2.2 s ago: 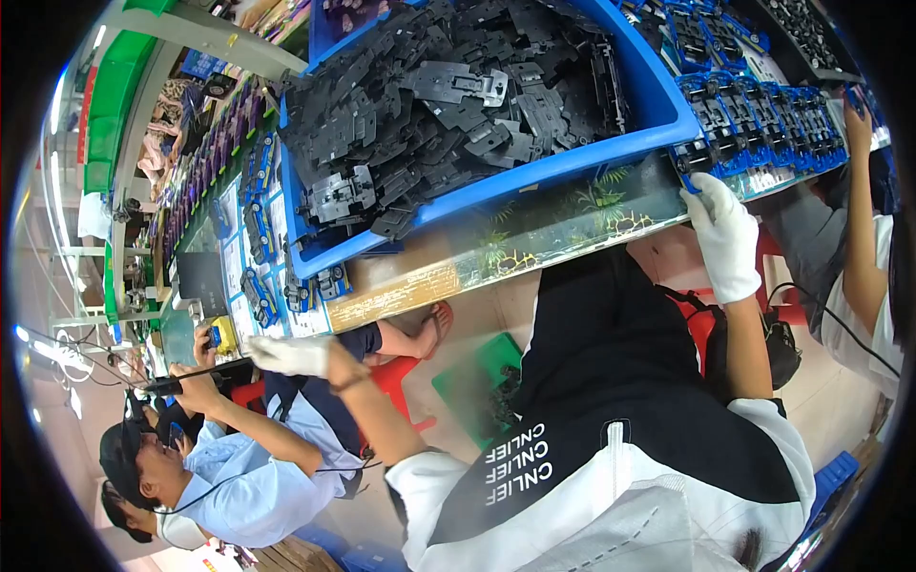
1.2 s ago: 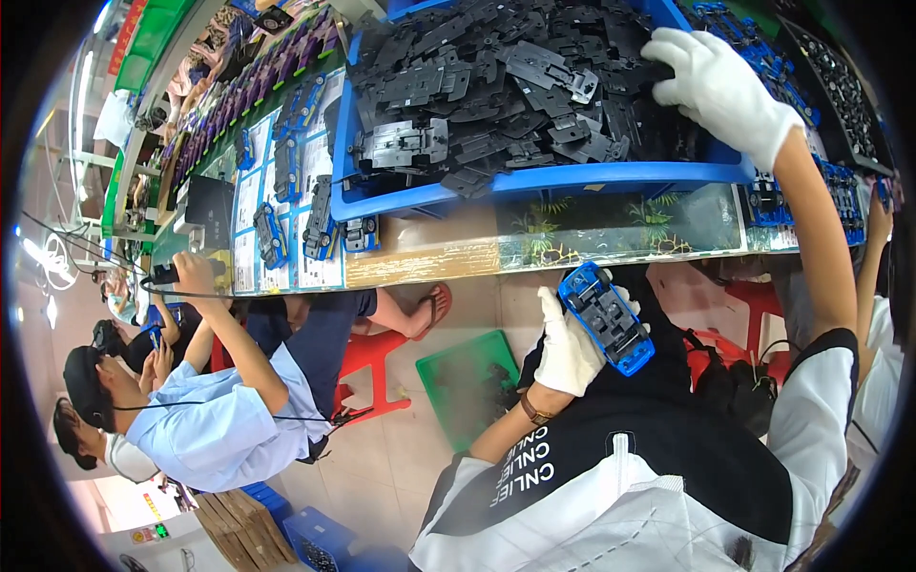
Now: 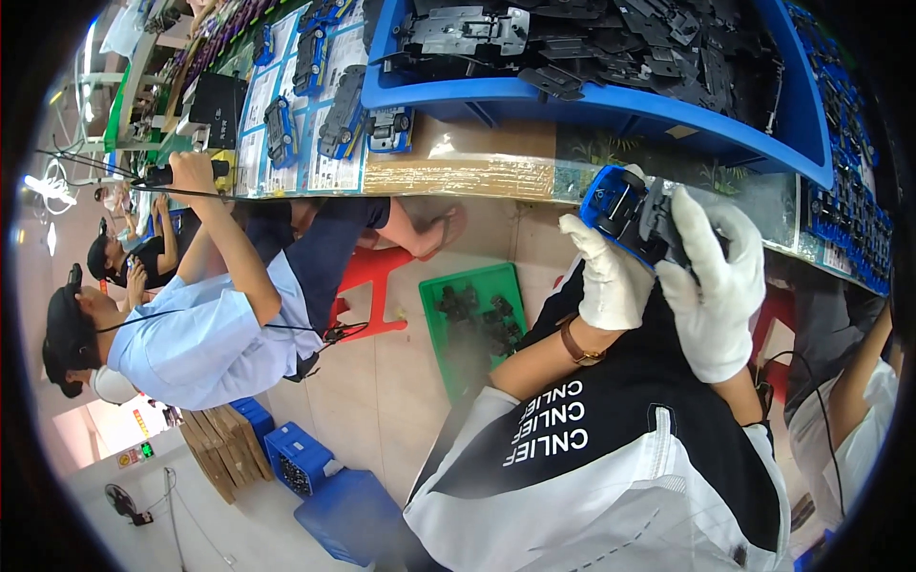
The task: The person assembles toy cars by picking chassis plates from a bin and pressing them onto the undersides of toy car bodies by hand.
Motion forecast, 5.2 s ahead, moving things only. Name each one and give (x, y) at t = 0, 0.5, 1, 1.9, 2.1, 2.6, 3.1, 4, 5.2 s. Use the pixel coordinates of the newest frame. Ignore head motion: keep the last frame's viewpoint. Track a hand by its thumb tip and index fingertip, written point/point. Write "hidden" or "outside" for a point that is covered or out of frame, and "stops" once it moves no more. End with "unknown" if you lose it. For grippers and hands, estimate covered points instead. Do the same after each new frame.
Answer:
blue toy car body: (627, 214) (632, 228) (622, 223) (646, 215) (643, 219) (645, 233) (644, 238) (655, 244) (709, 260)
black chassis plate: (658, 222) (638, 226) (626, 228) (637, 228) (629, 237) (622, 255) (625, 252) (637, 257) (676, 280)
left hand: (557, 218)/(624, 170) (565, 244)/(642, 183) (617, 211)/(608, 167) (638, 213)/(630, 179) (642, 230)/(631, 192) (649, 262)/(629, 210) (630, 241)/(624, 201) (635, 241)/(639, 207) (654, 250)/(654, 218)
right hand: (662, 265)/(683, 200) (646, 259)/(655, 210) (695, 267)/(705, 202) (669, 274)/(680, 221) (662, 290)/(684, 228) (654, 281)/(676, 228) (657, 290)/(670, 239) (753, 282)/(739, 257) (684, 293)/(709, 261)

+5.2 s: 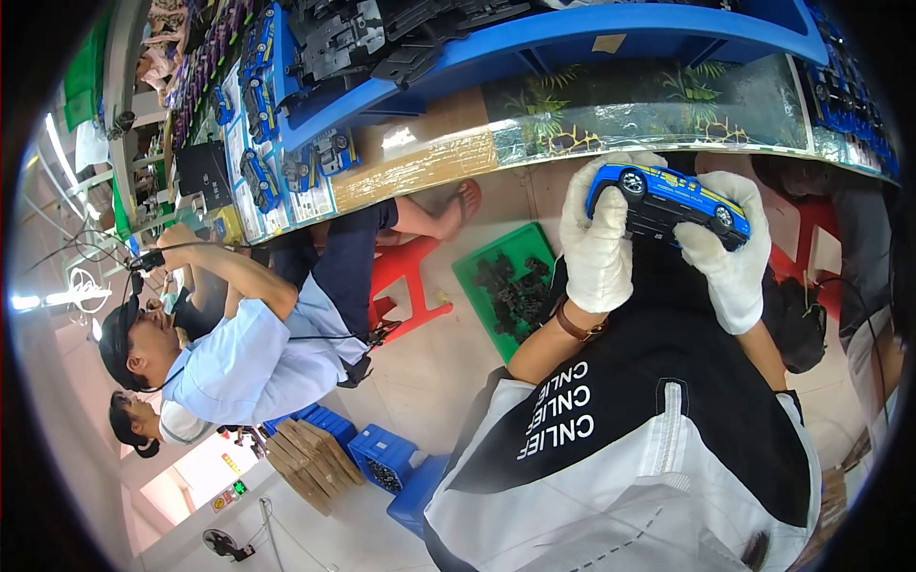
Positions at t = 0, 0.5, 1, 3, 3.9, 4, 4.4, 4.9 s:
blue toy car body: (667, 202) (660, 201) (641, 194) (243, 183) stops
black chassis plate: (663, 222) (656, 220) (634, 211) hidden hidden hidden hidden hidden
blue toy car body: hidden hidden hidden (821, 123) (632, 222) (619, 218) (606, 200) (610, 190)
left hand: (614, 197)/(617, 154) (614, 208)/(613, 161) (569, 195)/(587, 162) (565, 172)/(615, 157) (543, 183)/(633, 165) (530, 182)/(619, 160) (512, 169)/(606, 144) (510, 179)/(606, 129)
right hand: (680, 233)/(705, 186) (667, 231)/(697, 188) (656, 221)/(679, 171) (806, 180)/(821, 175) outside outside unknown

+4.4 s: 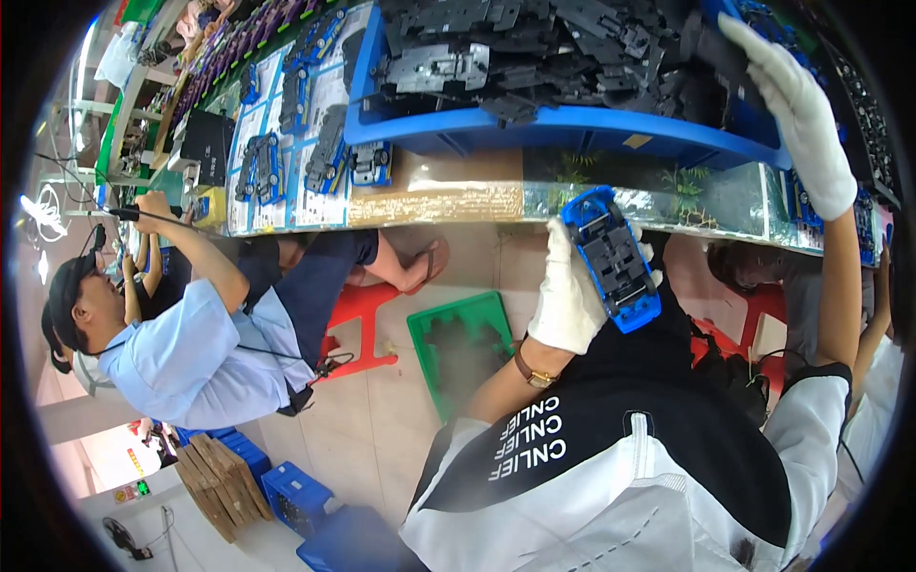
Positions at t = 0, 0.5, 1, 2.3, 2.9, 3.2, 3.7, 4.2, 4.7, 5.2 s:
blue toy car body: (611, 259) (617, 251) (607, 233) (602, 236) (610, 246) (612, 248) (618, 249) (614, 255) (626, 267) (629, 287)
black chassis plate: (719, 54) (732, 123) (694, 256) (604, 238) (612, 251) (614, 251) (618, 252) (612, 261) (622, 276) (625, 296)
left hand: (544, 220)/(616, 216) (546, 226)/(618, 205) (533, 224)/(600, 190) (608, 239)/(609, 205) (605, 237)/(598, 205) (607, 239)/(602, 207) (622, 243)/(610, 211) (584, 222)/(603, 207) (601, 238)/(610, 222) (618, 266)/(621, 250)
right hand: (752, 81)/(730, 32) (735, 158)/(738, 88) (686, 289)/(707, 223) (638, 260)/(627, 221) (643, 307)/(655, 228) (654, 291)/(654, 233) (675, 273)/(659, 238) (652, 292)/(657, 246) (646, 308)/(651, 250) (636, 300)/(643, 292)

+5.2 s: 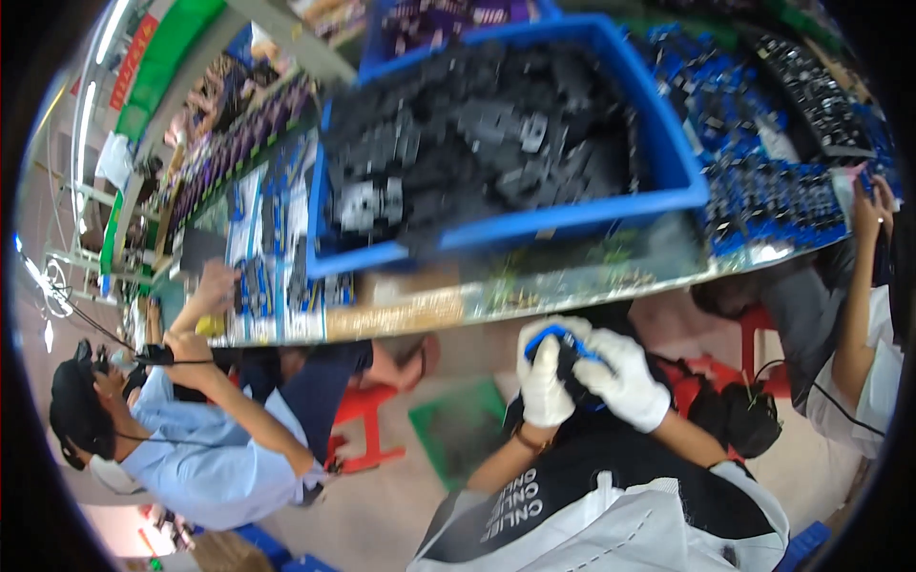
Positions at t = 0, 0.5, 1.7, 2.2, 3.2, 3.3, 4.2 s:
blue toy car body: (570, 360) (576, 373) (577, 381) (571, 385) (574, 377) (575, 378) (572, 394)
black chassis plate: (567, 369) (573, 379) (574, 386) (569, 389) (570, 384) (573, 384) (572, 399)
left hand: (550, 345)/(556, 328) (561, 347)/(564, 337) (546, 358)/(567, 351) (539, 363)/(557, 354) (533, 361)/(559, 349) (528, 365)/(557, 349) (535, 382)/(551, 364)
right hand: (578, 371)/(588, 361) (584, 380)/(580, 369) (587, 390)/(588, 369) (584, 395)/(582, 371) (579, 411)/(587, 366) (585, 412)/(595, 363) (594, 417)/(593, 381)

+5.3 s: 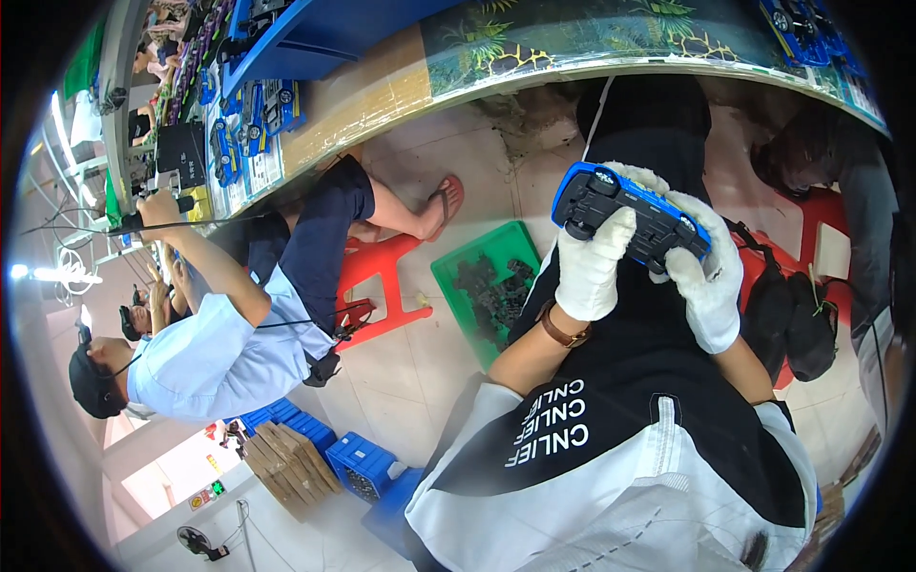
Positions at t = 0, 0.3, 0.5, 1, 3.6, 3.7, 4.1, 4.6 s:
blue toy car body: (631, 216) (632, 213) (624, 211) (626, 212) (192, 210) (228, 143) (217, 147) (217, 147)
blue toy car body: (759, 18) (759, 18) (759, 18) (759, 18) (759, 18) (759, 18) (760, 26) (696, 157)
left hand: (638, 223)/(622, 170) (643, 222)/(626, 169) (633, 215)/(618, 171) (636, 218)/(625, 181) (213, 217)/(209, 213) (229, 161)/(236, 157) (341, 150)/(328, 132) (585, 113)/(686, 92)
right hand: (676, 256)/(677, 200) (673, 257)/(680, 196) (651, 278)/(672, 189) (657, 264)/(673, 195) (639, 218)/(625, 184) (717, 182)/(726, 149) (799, 89)/(809, 70) (732, 287)/(744, 262)

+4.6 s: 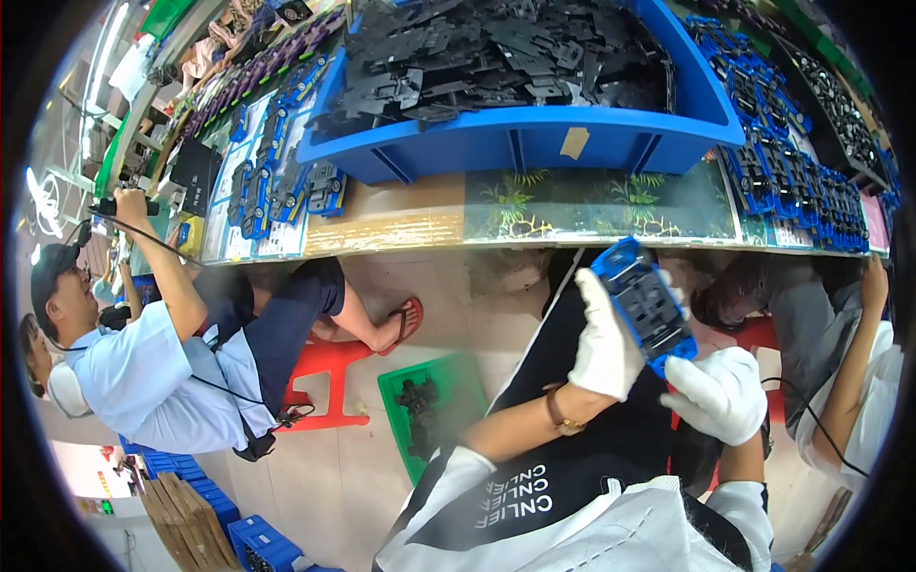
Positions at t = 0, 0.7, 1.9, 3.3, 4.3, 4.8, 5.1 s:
blue toy car body: (644, 306) (585, 313) (641, 384) (610, 336) (590, 333) stops
black chassis plate: hidden (672, 37) hidden (625, 345) (591, 336) stops
left hand: (576, 272)/(647, 260) (515, 288)/(582, 275) (599, 313)/(670, 346) (554, 319)/(618, 298) (584, 308)/(586, 289) stops
right hand: (667, 394)/(676, 371) (703, 31)/(690, 19) (642, 307)/(627, 299) (619, 378)/(637, 336) (622, 370)/(642, 318) (610, 377)/(623, 326) (611, 373)/(622, 326)

